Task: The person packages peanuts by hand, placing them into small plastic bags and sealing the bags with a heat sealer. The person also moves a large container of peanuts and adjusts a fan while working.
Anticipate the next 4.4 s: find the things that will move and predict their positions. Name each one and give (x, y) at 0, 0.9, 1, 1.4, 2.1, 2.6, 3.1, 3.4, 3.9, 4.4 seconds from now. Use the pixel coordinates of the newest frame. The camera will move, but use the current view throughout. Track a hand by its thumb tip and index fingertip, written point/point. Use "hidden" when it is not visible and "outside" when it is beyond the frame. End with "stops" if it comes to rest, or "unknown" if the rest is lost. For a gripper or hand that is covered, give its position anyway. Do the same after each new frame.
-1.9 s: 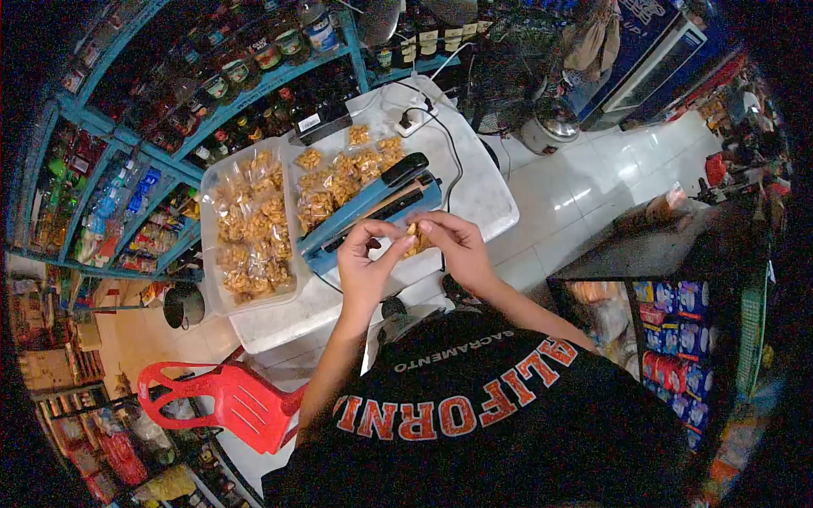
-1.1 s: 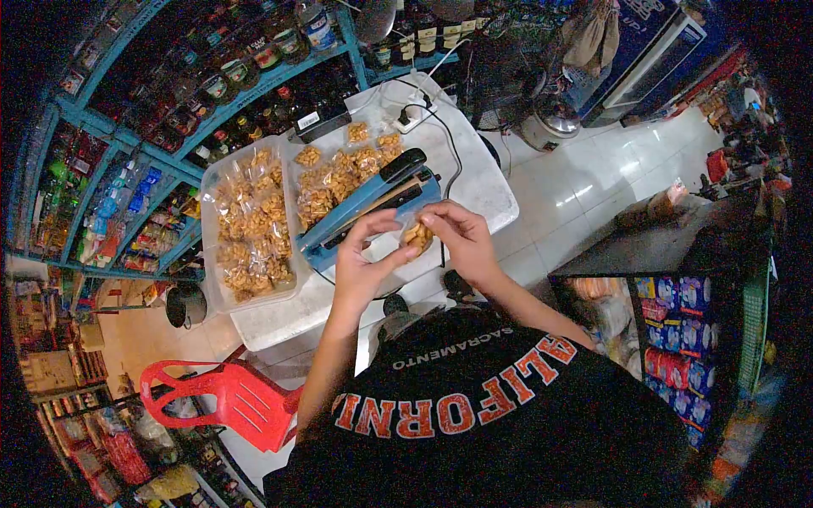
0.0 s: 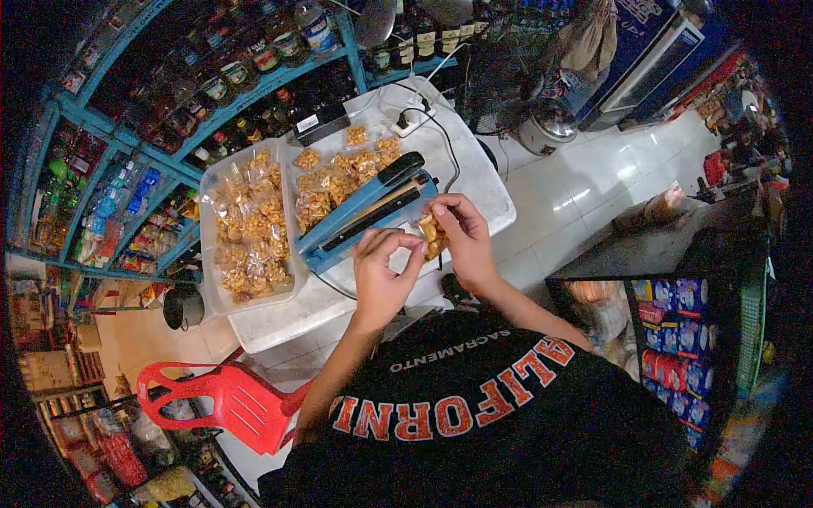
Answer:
small clear bag of peanuts: (431, 236) (408, 236) (408, 235) (407, 244) (421, 231) (414, 242) (415, 245) (418, 247) (414, 236) (409, 235)
left hand: (420, 246)/(413, 242) (398, 231)/(393, 222) (401, 234)/(398, 225) (398, 236)/(395, 230) (329, 224)/(333, 224) (360, 230)/(360, 226) (402, 238)/(400, 233) (402, 233)/(399, 228) (403, 231)/(399, 226) (374, 210)/(370, 202)
right hand: (437, 207)/(430, 204) (418, 229)/(415, 217) (418, 230)/(415, 221) (415, 227)/(412, 225) (431, 213)/(431, 212) (424, 223)/(422, 220) (426, 231)/(421, 226) (428, 227)/(422, 223) (427, 223)/(423, 220) (417, 222)/(412, 222)

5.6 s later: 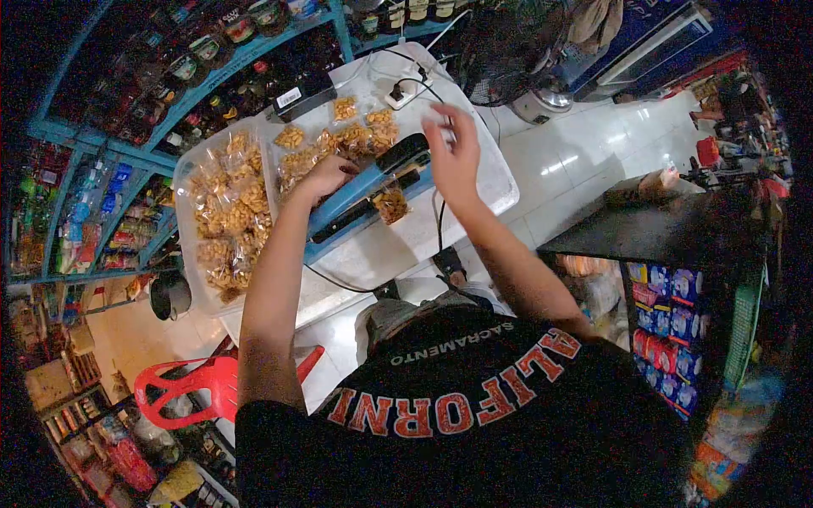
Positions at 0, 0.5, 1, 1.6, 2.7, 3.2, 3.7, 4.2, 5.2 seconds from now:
blue heat sealer with black handle: (365, 194) (360, 198) (361, 198) (341, 208) stops
left hand: (357, 180)/(359, 175) (352, 182)/(353, 178) (354, 183)/(355, 180) (384, 154)/(377, 162) stops
right hand: (426, 124)/(435, 109) (387, 134)/(394, 122) (392, 135)/(395, 129) (385, 138)/(404, 140) (387, 138)/(395, 133) (389, 138)/(395, 135) (385, 138)/(400, 140) (389, 138)/(395, 136) (389, 137)/(395, 136)

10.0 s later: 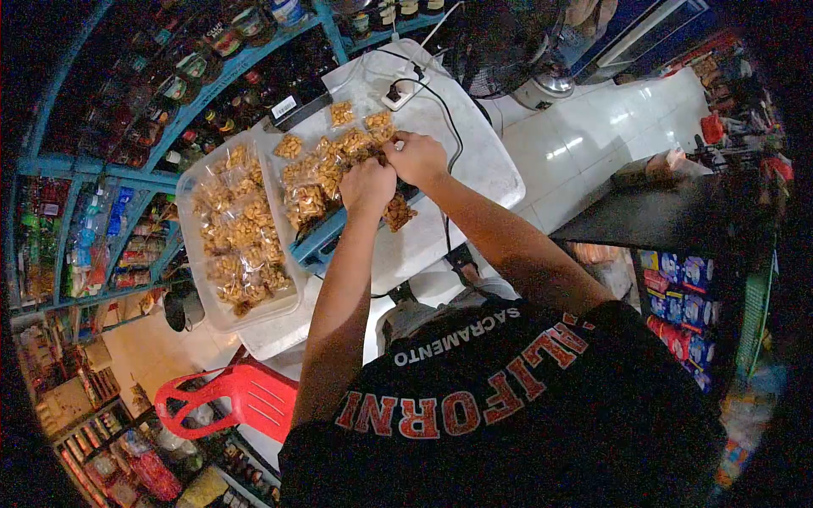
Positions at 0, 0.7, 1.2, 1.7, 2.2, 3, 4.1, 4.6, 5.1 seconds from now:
blue heat sealer with black handle: (343, 222) (344, 223) (344, 222) (344, 222) (344, 221) (345, 222) (344, 223) (373, 203) (378, 215)
left hand: (383, 166)/(375, 172) (382, 166)/(374, 171) (382, 166)/(374, 169) (383, 165)/(376, 171) (384, 165)/(374, 171) (384, 166)/(374, 170) (384, 164)/(375, 170) (392, 155)/(380, 154) (420, 181)/(404, 159)
right hand: (390, 145)/(398, 143) (387, 145)/(395, 142) (389, 145)/(396, 142) (389, 144)/(397, 142) (390, 144)/(398, 141) (390, 144)/(398, 141) (387, 142)/(401, 145) (441, 204)/(443, 196) (400, 223)/(400, 225)

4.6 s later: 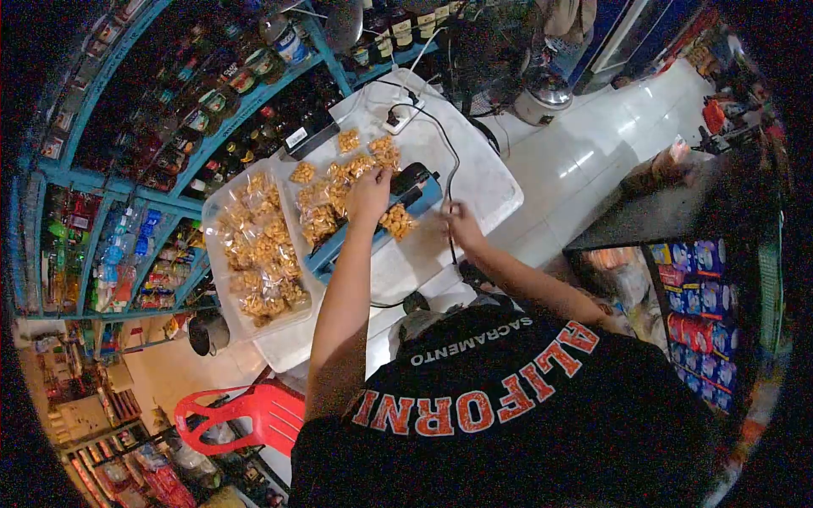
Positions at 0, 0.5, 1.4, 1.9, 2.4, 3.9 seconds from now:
small clear bag of peanuts: (398, 222) (402, 225) (392, 216) (392, 216) (393, 215) (453, 225)
left hand: (389, 170)/(380, 172) (413, 190)/(398, 172) (355, 210)/(361, 204) (361, 211)/(366, 208) (361, 206)/(365, 199) (406, 213)/(404, 203)
right hand: (438, 212)/(441, 206) (399, 229)/(402, 234) (397, 220)/(398, 218) (398, 220)/(398, 219) (397, 221)/(399, 219) (467, 239)/(454, 229)

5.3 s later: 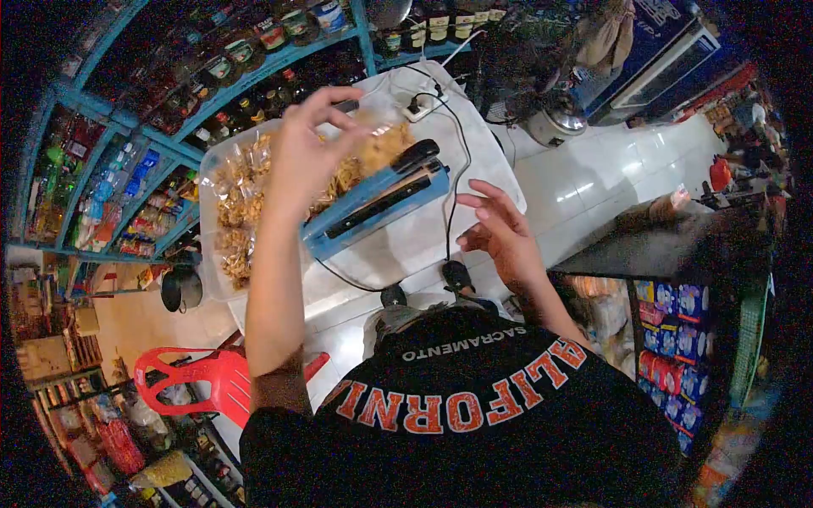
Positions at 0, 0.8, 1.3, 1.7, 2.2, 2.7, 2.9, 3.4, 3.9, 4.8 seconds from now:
small clear bag of peanuts: hidden hidden hidden hidden (259, 191) (331, 208) (421, 249) (431, 248) (430, 242) (405, 246)
left hand: (363, 134)/(359, 98) (261, 145)/(257, 144) (250, 248)/(242, 241) (255, 196)/(246, 183) (254, 188)/(254, 181) (328, 214)/(328, 207) (410, 244)/(410, 235) (427, 248)/(425, 235) (419, 234)/(412, 228) (394, 246)/(393, 242)
right hand: (482, 208)/(471, 186) (496, 176)/(485, 169) (462, 190)/(453, 184) (464, 196)/(457, 190) (472, 198)/(464, 192) (439, 226)/(436, 197) (436, 243)/(430, 218) (444, 236)/(439, 232) (449, 224)/(441, 221) (467, 170)/(464, 176)

